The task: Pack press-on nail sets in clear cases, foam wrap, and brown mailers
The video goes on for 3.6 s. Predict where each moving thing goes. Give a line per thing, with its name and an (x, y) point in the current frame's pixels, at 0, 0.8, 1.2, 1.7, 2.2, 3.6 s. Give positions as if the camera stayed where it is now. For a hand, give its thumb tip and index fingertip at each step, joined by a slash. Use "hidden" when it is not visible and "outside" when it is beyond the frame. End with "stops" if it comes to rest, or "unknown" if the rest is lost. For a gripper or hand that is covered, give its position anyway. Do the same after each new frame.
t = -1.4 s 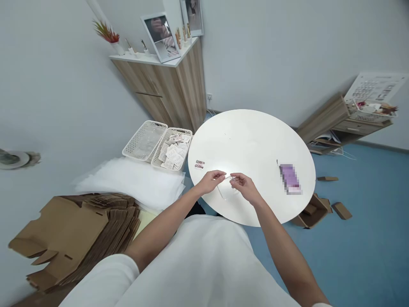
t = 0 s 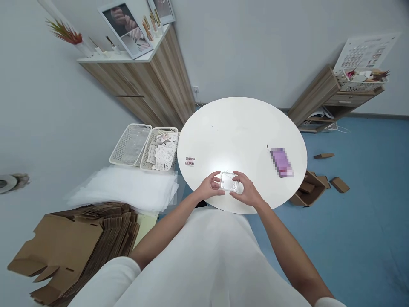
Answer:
clear plastic hinged case: (229, 182) (233, 179) (234, 180) (230, 174) (233, 174) (235, 166)
left hand: (225, 193)/(222, 173) (232, 193)/(231, 172) (228, 191)/(226, 178) (227, 191)/(225, 180) (227, 186)/(226, 177) (218, 183)/(218, 176)
right hand: (232, 194)/(232, 182) (239, 188)/(240, 178) (241, 172)/(238, 174) (238, 179)/(238, 171) (240, 184)/(240, 174) (240, 180)/(242, 174)

